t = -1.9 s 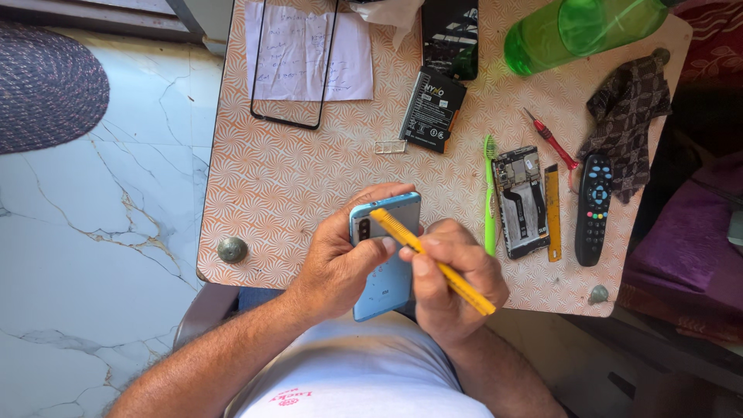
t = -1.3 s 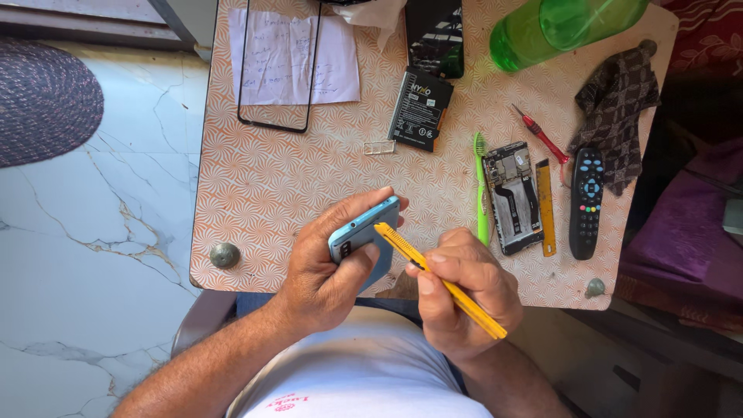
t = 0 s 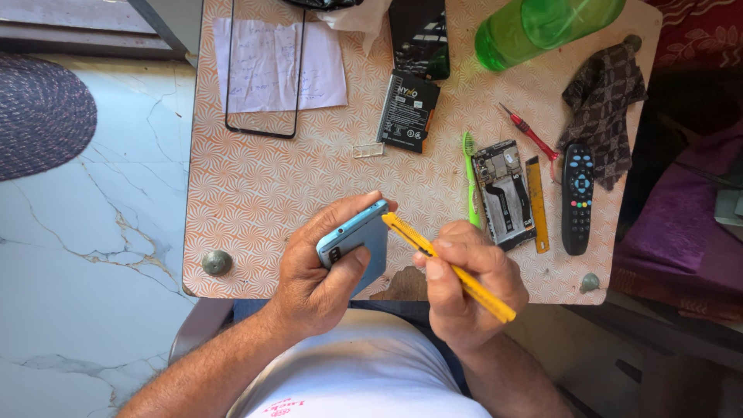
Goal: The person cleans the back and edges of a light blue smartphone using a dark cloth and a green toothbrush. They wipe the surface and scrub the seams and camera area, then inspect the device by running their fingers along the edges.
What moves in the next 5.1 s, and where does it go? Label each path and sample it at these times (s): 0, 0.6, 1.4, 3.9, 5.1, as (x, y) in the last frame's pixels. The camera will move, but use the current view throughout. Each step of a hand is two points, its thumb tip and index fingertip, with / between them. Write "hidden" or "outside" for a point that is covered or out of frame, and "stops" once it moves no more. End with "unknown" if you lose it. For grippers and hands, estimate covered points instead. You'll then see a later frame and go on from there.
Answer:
light blue smartphone back cover: (361, 247) (360, 249) (360, 244) (341, 213) (281, 210)
yellow utility knife: (449, 267) (470, 254) (435, 215) stops
dark checkered cloth: (601, 109) (601, 109) (601, 109) (312, 199) (322, 202)
left hand: (361, 250)/(374, 198) (359, 250)/(370, 194) (300, 197)/(355, 160) (257, 143)/(344, 74) (253, 155)/(258, 71)
right hand: (439, 258)/(445, 248) (460, 246)/(477, 235) (552, 189)/(568, 176) (321, 256)/(294, 202) (303, 282)/(322, 176)

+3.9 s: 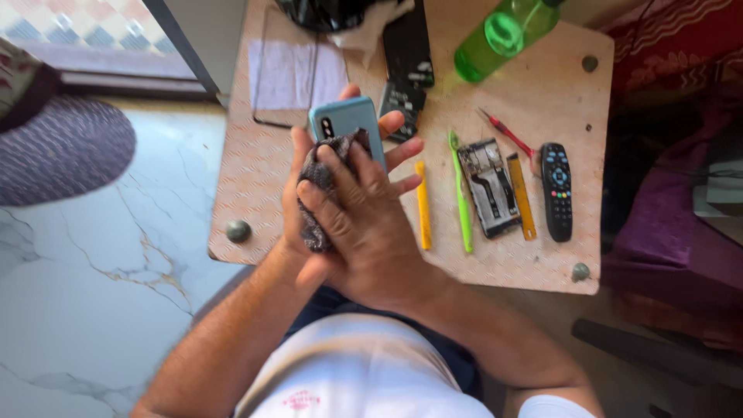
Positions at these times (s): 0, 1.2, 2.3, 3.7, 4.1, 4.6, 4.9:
light blue smartphone back cover: (352, 157) (310, 164) (328, 199) (344, 266) stops
dark checkered cloth: (329, 186) (335, 193) (338, 192) (383, 149) (309, 153) (369, 174) (424, 135)
left hand: (292, 133)/(353, 93) (289, 141)/(292, 96) (257, 156)/(347, 110) (400, 215)/(377, 132) (282, 70)/(301, 102) (301, 137)/(400, 132) (243, 139)/(399, 135)
right hand: (336, 222)/(315, 182) (319, 253)/(336, 166) (331, 296)/(337, 187) (387, 222)/(354, 159) (448, 159)/(335, 145) (358, 141)/(352, 117) (456, 51)/(431, 87)

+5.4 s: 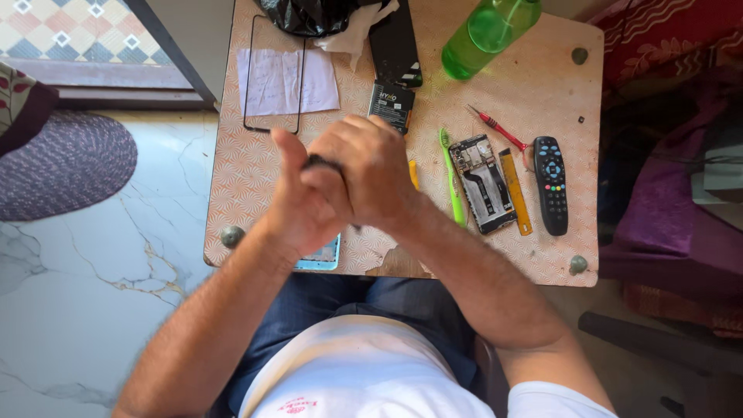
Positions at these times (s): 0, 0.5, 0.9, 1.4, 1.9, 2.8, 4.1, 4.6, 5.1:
light blue smartphone back cover: (322, 254) (322, 254) (322, 254) (322, 254) (330, 239) (340, 222) (341, 211) (343, 207) (340, 224)
dark checkered cloth: (325, 168) (309, 205) (390, 160) (287, 170) (432, 135) (378, 180) (345, 175) (367, 154) (376, 177)
left hand: (270, 141)/(378, 164) (225, 147)/(374, 162) (337, 237)/(319, 102) (273, 134)/(303, 130) (365, 214)/(328, 119) (345, 207)/(322, 146) (307, 163)/(357, 143) (311, 160)/(360, 143) (313, 157)/(375, 156)
right hand: (310, 169)/(321, 149) (312, 186)/(318, 153) (433, 132)/(408, 100) (421, 150)/(352, 158) (447, 116)/(424, 100) (370, 186)/(376, 155) (356, 211)/(345, 171) (389, 176)/(365, 150) (387, 200)/(365, 174)

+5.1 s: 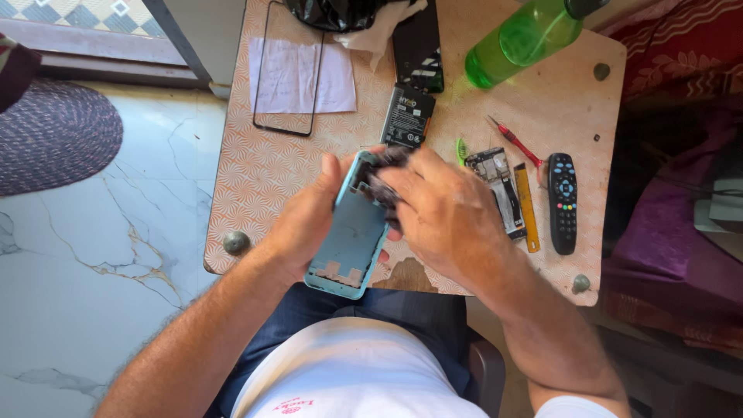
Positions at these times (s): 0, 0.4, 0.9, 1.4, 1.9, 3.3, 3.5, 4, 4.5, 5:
light blue smartphone back cover: (352, 226) (367, 233) (371, 236) (365, 229) (367, 231) (373, 156) (374, 152) (370, 152) (353, 151) (360, 175)
dark checkered cloth: (389, 176) (387, 173) (401, 179) (408, 182) (465, 163) (356, 213) (343, 241) (354, 227) (364, 220) (378, 164)
left hand: (327, 152)/(388, 153) (358, 168)/(401, 167) (370, 177)/(409, 175) (354, 172)/(393, 162) (349, 161)/(405, 158) (343, 135)/(383, 95) (341, 144)/(381, 95) (338, 144)/(374, 94) (315, 136)/(356, 85) (341, 150)/(378, 100)
right hand: (398, 201)/(378, 173) (397, 193)/(391, 162) (407, 189)/(399, 173) (407, 202)/(405, 182) (459, 174)/(459, 142) (372, 242)/(355, 222) (361, 252)/(348, 230) (363, 244)/(354, 227) (380, 234)/(368, 209) (380, 187)/(387, 151)

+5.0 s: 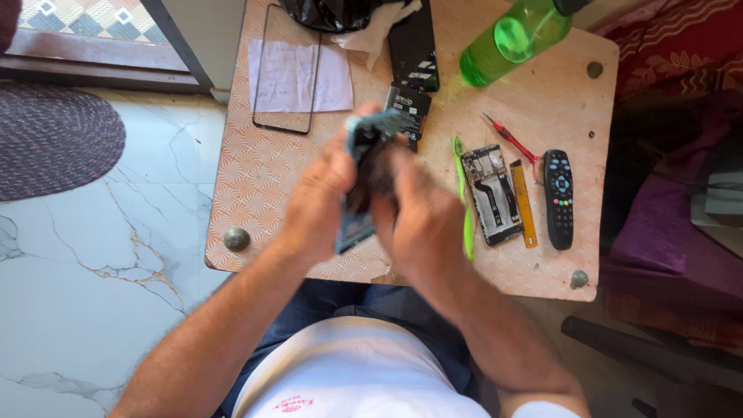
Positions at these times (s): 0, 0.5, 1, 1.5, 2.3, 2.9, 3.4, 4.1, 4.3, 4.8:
light blue smartphone back cover: (358, 180) (369, 194) (362, 177) (369, 199) (366, 205) (354, 175) (343, 173) (336, 156) (341, 172) (338, 239)
dark checkered cloth: (374, 168) (388, 178) (359, 204) (359, 187) (365, 184) (342, 252) (383, 265) (360, 192) (373, 200) (359, 209)
left hand: (338, 155)/(373, 108) (348, 156)/(379, 120) (323, 143)/(362, 101) (315, 139)/(402, 145) (316, 143)/(394, 128) (337, 154)/(354, 115) (328, 176)/(371, 137) (318, 150)/(368, 133) (314, 166)/(337, 108) (341, 263)/(369, 208)
right hand: (377, 192)/(383, 156) (397, 189)/(398, 155) (370, 228)/(361, 200) (360, 217)/(362, 176) (368, 207)/(365, 177) (349, 259)/(357, 232) (390, 230)/(376, 215) (362, 233)/(353, 197) (379, 222)/(377, 187) (346, 251)/(342, 205)

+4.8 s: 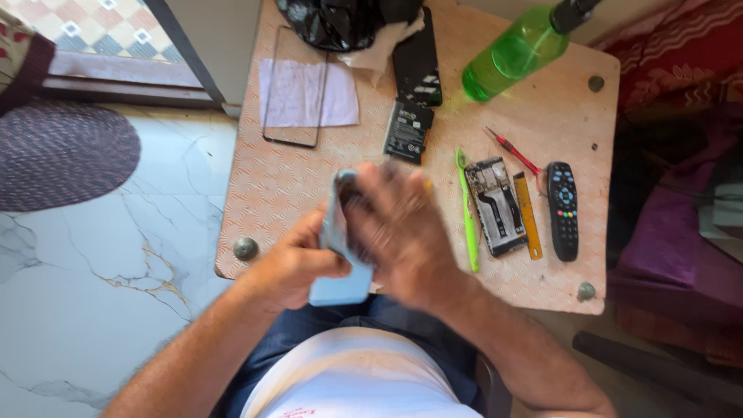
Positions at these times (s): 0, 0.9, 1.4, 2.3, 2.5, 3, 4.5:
light blue smartphone back cover: (342, 244) (333, 227) (346, 190) (336, 171) (332, 157) (316, 148) (318, 146)
dark checkered cloth: (362, 215) (479, 146) (531, 129) stops
green toothbrush: (468, 210) (468, 210) (468, 210) (468, 197) (495, 192) (401, 244) (391, 235)
left hand: (345, 268)/(373, 213) (339, 253)/(359, 178) (316, 169)/(367, 154) (291, 144)/(358, 126) (296, 142)/(359, 121) (285, 140)/(352, 133) (281, 144)/(347, 136)
right hand: (350, 256)/(345, 211) (482, 157)/(499, 139) (513, 160)/(515, 150) (467, 208)/(480, 213) (501, 207)/(503, 205) (407, 260)/(401, 231) (401, 253)/(394, 247)

